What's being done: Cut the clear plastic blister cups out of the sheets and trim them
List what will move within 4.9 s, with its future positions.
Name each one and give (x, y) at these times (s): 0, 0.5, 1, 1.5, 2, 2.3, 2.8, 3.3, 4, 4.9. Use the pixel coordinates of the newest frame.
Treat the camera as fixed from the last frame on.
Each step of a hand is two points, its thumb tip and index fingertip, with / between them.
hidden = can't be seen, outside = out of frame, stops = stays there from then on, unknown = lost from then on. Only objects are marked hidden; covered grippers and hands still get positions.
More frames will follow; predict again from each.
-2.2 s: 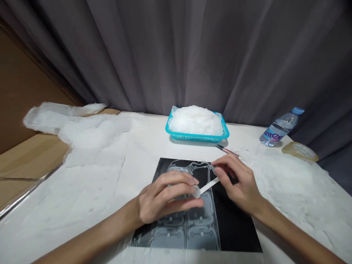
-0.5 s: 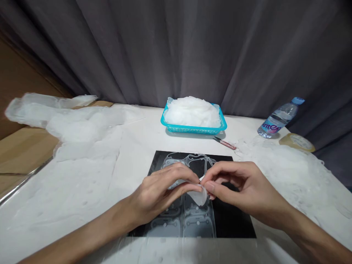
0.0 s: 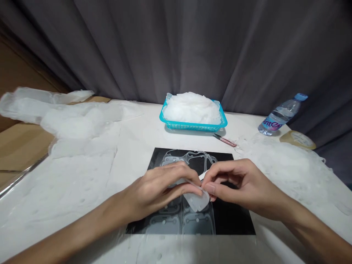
white craft knife: (204, 175) (203, 176) (201, 178) (200, 178) (201, 177) (200, 177) (200, 178) (201, 178) (200, 177) (211, 170)
clear plastic blister cup: (196, 197) (195, 197) (194, 195) (194, 194) (194, 193) (194, 194) (195, 193) (194, 193) (196, 190) (198, 184)
left hand: (197, 195)/(203, 190) (194, 191)/(200, 190) (194, 189)/(199, 185) (193, 190)/(198, 186) (193, 190)/(200, 188) (193, 191)/(198, 188) (192, 190)/(199, 188) (193, 190)/(198, 188) (192, 189)/(197, 186) (191, 187)/(202, 181)
right hand: (205, 191)/(203, 194) (203, 191)/(203, 196) (202, 187)/(201, 192) (203, 188)/(203, 193) (202, 189)/(201, 191) (202, 189)/(202, 193) (202, 189)/(203, 193) (202, 190)/(202, 193) (204, 183)/(203, 184) (205, 191)/(213, 196)

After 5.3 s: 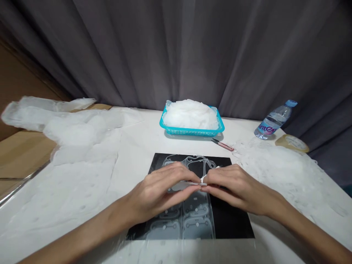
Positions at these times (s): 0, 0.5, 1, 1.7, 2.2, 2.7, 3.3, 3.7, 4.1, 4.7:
white craft knife: (205, 177) (201, 180) (200, 179) (200, 176) (223, 146) (229, 173) (195, 188) (190, 191) (192, 195) (194, 205)
clear plastic blister cup: (192, 185) (190, 181) (171, 126) (179, 106) hidden hidden hidden hidden hidden hidden
left hand: (194, 191)/(202, 185) (191, 187)/(198, 184) (174, 121)/(170, 124) (184, 103)/(183, 99) (188, 174)/(188, 165) (188, 192)/(187, 160) (167, 197)/(171, 169) (169, 198)/(172, 169) stops
right hand: (207, 192)/(204, 195) (205, 187)/(204, 190) (203, 179)/(206, 175) (202, 179)/(208, 175) (212, 156)/(214, 160) (214, 160)/(211, 171) (174, 189)/(173, 189) (171, 192)/(173, 194) (172, 193)/(171, 194) (178, 193)/(172, 198)

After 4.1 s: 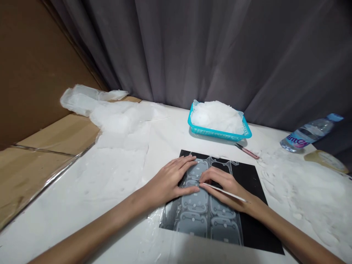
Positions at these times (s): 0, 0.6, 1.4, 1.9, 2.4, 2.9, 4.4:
white craft knife: (224, 192) (223, 202) (222, 210) (239, 171) (249, 179) (236, 184) (220, 203)
clear plastic blister cup: (197, 171) (197, 171) (197, 171) (213, 155) (200, 169) (191, 167) (192, 172)
left hand: (200, 191)/(201, 163) (200, 192)/(199, 163) (200, 186)/(190, 159) (199, 183)/(186, 191) (204, 185)/(195, 149) (202, 166)/(197, 164) (205, 184)/(196, 174)
right hand: (204, 187)/(202, 187) (206, 188)/(201, 192) (205, 187)/(198, 179) (230, 152)/(225, 154) (217, 173)/(210, 176) (214, 166)/(209, 164) (205, 185)/(207, 189)

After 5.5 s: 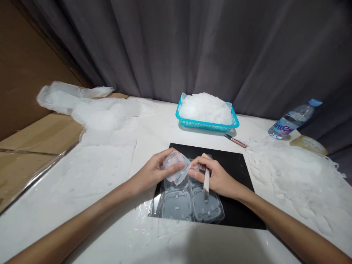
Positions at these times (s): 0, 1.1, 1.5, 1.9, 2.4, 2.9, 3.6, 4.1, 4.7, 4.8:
white craft knife: (207, 180) (206, 181) (210, 191) (212, 196) (214, 190) (223, 171) (228, 129) (207, 152) stops
clear plastic blister sheet: (191, 189) (191, 190) (194, 184) (196, 188) (198, 188) (200, 186) (201, 182) (196, 180) (194, 178) (194, 178)
clear plastic blister cup: (176, 168) (163, 160) (171, 165) (178, 175) (183, 180) (187, 175) (188, 175) (175, 144) (206, 81) hidden
left hand: (186, 164)/(181, 165) (174, 155)/(168, 162) (178, 157)/(177, 162) (183, 167)/(182, 171) (185, 165)/(187, 172) (171, 149)/(189, 168) (190, 169)/(190, 172) (171, 138)/(170, 136) (210, 85)/(208, 79) (215, 102)/(214, 89)
right hand: (188, 172)/(190, 173) (194, 178)/(201, 182) (195, 169)/(191, 160) (193, 173)/(192, 175) (194, 169)/(193, 171) (211, 174)/(213, 163) (223, 133)/(219, 143) (209, 155)/(210, 153) (207, 156)/(209, 150) (207, 156)/(209, 150)

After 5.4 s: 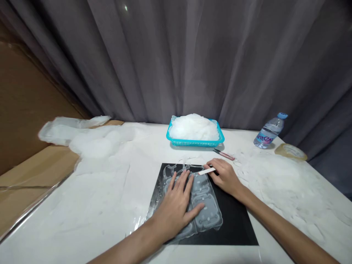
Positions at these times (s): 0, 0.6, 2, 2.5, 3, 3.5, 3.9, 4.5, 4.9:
white craft knife: (207, 171) (226, 188) (227, 202) (229, 210) (233, 169) (229, 177) (224, 179) (222, 185) (222, 186)
clear plastic blister sheet: (191, 202) (185, 195) (187, 196) (187, 196) (188, 193) (187, 198) stops
clear plastic blister cup: (201, 184) (201, 184) (201, 184) (201, 184) (208, 159) (191, 179) (188, 174) stops
left hand: (204, 207)/(197, 177) (198, 203)/(198, 172) (200, 200)/(200, 179) (201, 202)/(199, 171) (200, 201)/(195, 164) (203, 182)/(201, 169) (192, 164)/(192, 169) (196, 171)/(192, 170) (195, 170)/(190, 171)
right hand: (206, 167)/(207, 171) (204, 190)/(204, 194) (206, 194)/(207, 198) (206, 194)/(207, 200) (219, 155)/(212, 155) (205, 175)/(195, 173) (204, 166)/(199, 169) (199, 176)/(197, 180) (199, 176)/(198, 182)

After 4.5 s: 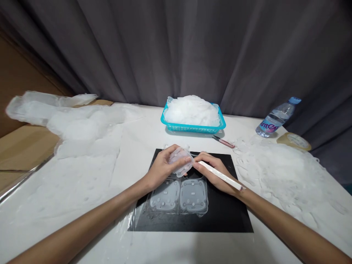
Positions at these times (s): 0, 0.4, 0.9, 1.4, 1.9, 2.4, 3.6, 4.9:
white craft knife: (219, 175) (220, 176) (220, 177) (224, 179) (224, 184) (226, 177) (227, 174) (225, 178)
clear plastic blister cup: (181, 161) (182, 162) (180, 162) (181, 163) (184, 166) (186, 167) (189, 166) (189, 163)
left hand: (192, 158)/(186, 157) (191, 158)/(185, 159) (186, 155)/(179, 158) (186, 156)/(181, 158) (190, 159)/(183, 161) (187, 155)/(184, 163) (191, 167)/(188, 157) (188, 160)/(194, 164)
right hand: (194, 164)/(192, 168) (194, 164)/(193, 170) (194, 166)/(196, 172) (204, 160)/(199, 158) (200, 165)/(197, 167) (199, 162)/(200, 167) (201, 159)/(200, 164) (201, 159)/(200, 163)

